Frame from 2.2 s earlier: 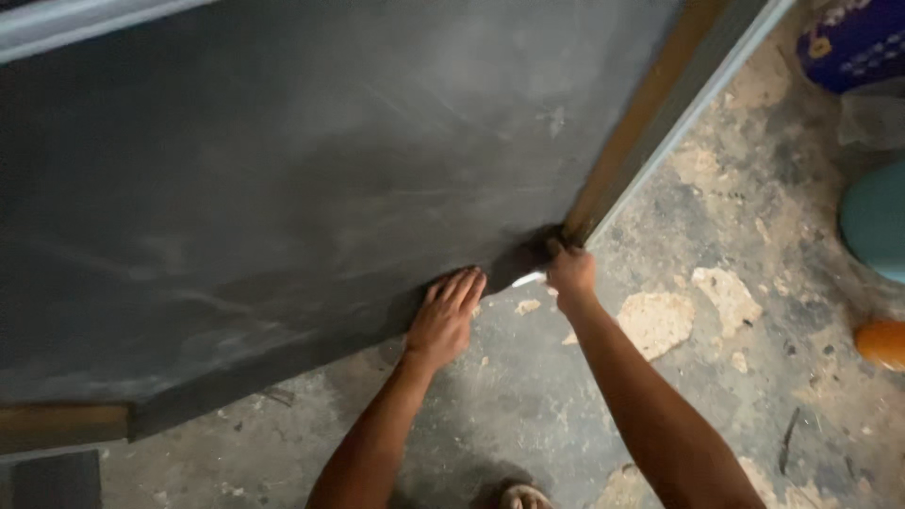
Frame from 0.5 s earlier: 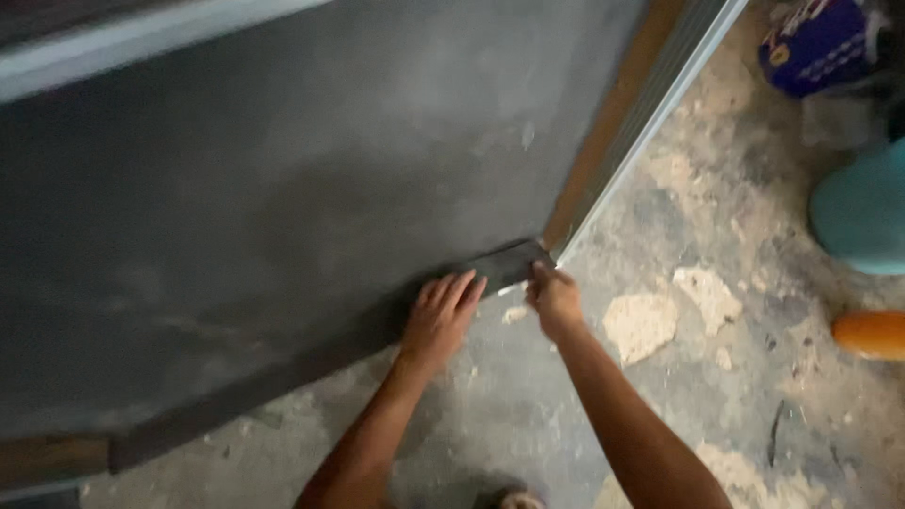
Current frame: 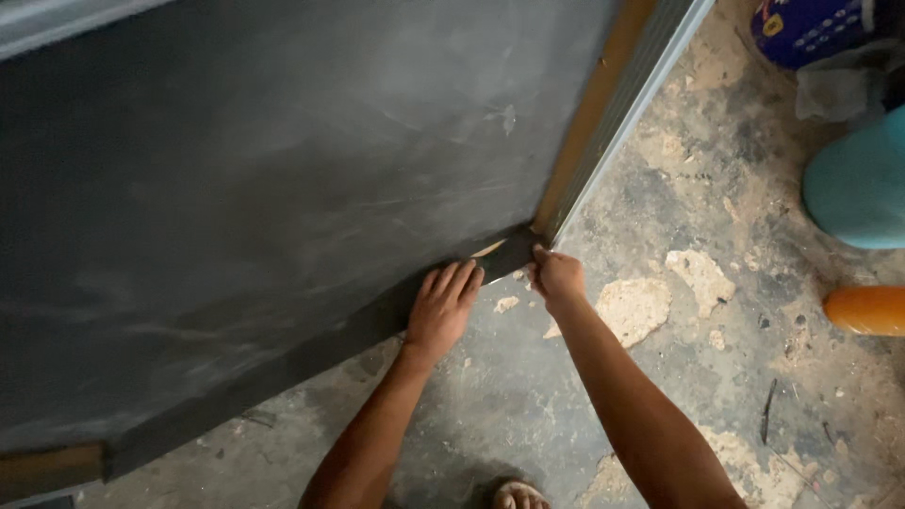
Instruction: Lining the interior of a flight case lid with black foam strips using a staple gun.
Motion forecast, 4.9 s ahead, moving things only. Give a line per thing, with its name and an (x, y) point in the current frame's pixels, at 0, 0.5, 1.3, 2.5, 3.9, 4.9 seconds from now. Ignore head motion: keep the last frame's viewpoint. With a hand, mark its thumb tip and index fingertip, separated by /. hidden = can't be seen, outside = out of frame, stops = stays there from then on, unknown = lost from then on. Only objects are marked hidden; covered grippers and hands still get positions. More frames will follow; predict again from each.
left hand: (470, 293)/(480, 273) (467, 294)/(475, 270) (470, 293)/(478, 273) (482, 282)/(484, 271) (528, 267)/(533, 241) (523, 266)/(538, 242)
right hand: (539, 249)/(534, 259) (540, 247)/(536, 259) (546, 250)/(537, 257) (520, 254)/(510, 262) (546, 255)/(540, 260) (545, 255)/(540, 260)

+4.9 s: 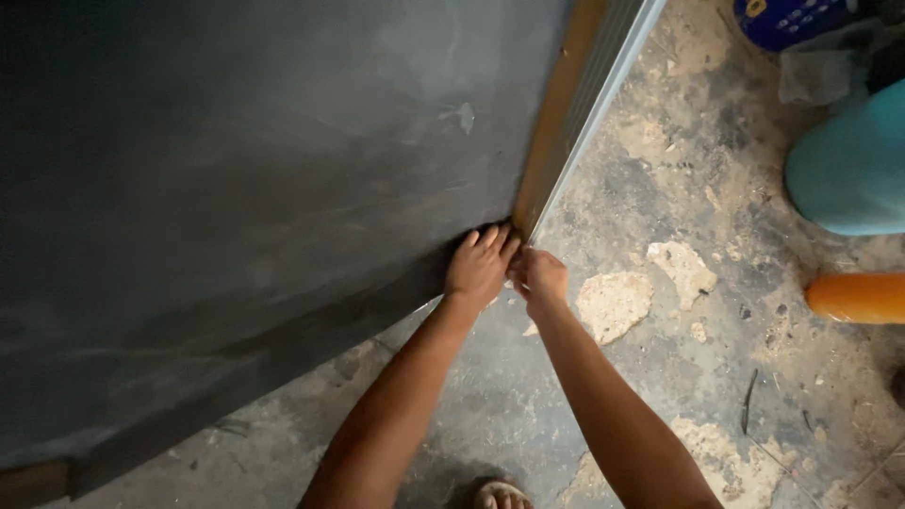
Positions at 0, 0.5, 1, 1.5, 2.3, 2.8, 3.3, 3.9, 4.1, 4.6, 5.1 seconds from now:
left hand: (504, 262)/(519, 237) (448, 294)/(457, 260) (434, 305)/(443, 271) (422, 307)/(429, 281) (413, 314)/(407, 277) (412, 314)/(412, 275) (413, 312)/(417, 280) (449, 298)/(457, 266) (462, 299)/(466, 270) (403, 315)/(427, 282) (402, 316)/(426, 284)
right hand: (526, 250)/(521, 255) (485, 269)/(485, 277) (465, 270)/(468, 285) (465, 269)/(467, 285) (465, 273)/(467, 286) (467, 273)/(469, 286) (467, 271)/(467, 283) (472, 279)/(473, 293) (445, 296)/(446, 283) (475, 289)/(476, 257) (489, 281)/(499, 238)

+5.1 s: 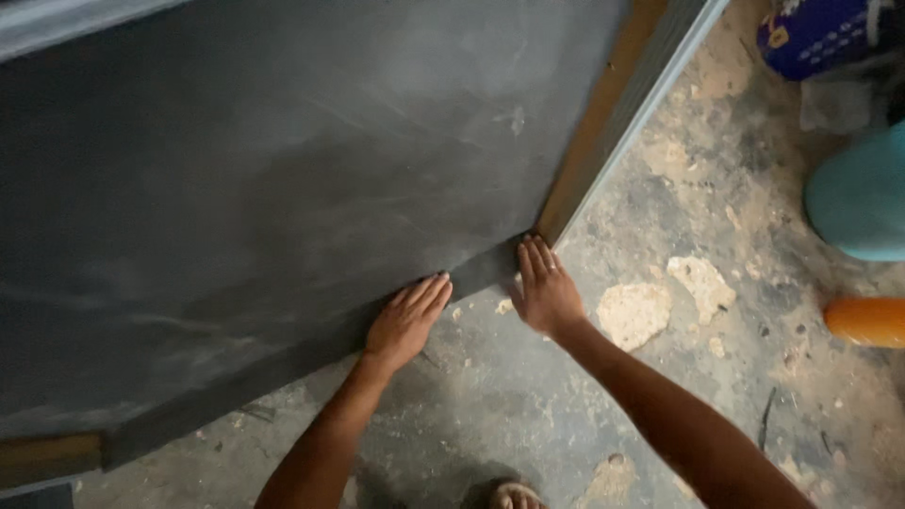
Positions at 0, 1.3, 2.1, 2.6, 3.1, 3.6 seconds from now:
long narrow black foam strip: (331, 341) (337, 337) (354, 331) (345, 336) stops
left hand: (423, 317)/(448, 287) (369, 346)/(363, 319) (194, 445)/(125, 431) (289, 416)/(256, 372) (325, 397)/(305, 349) (230, 391)/(224, 356)
right hand: (509, 287)/(520, 246) (487, 296)/(495, 283) (481, 301)/(497, 253) (442, 348)/(432, 296) (364, 363)/(358, 332) (449, 320)/(450, 288)

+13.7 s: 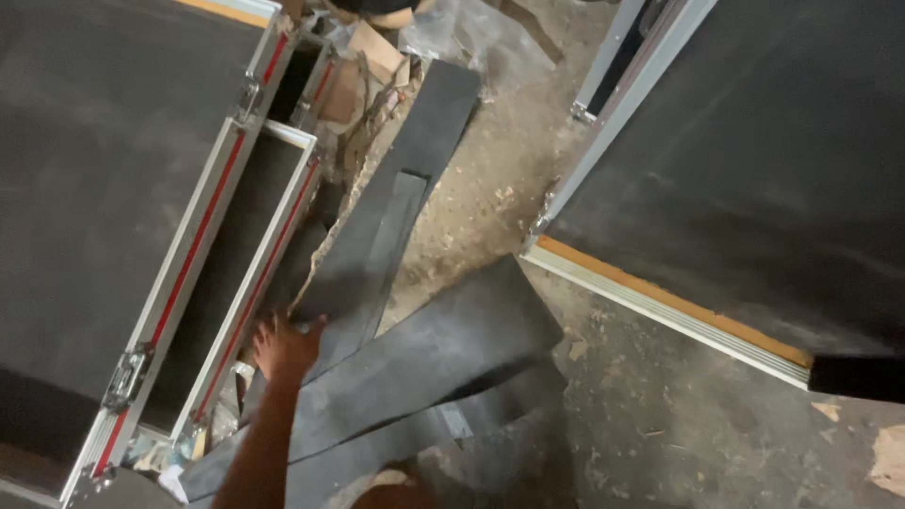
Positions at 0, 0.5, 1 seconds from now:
wide black foam strip: (368, 233) (345, 222) (381, 238)
left hand: (323, 322)/(289, 311) (289, 311)/(281, 310) (371, 233)/(342, 187)

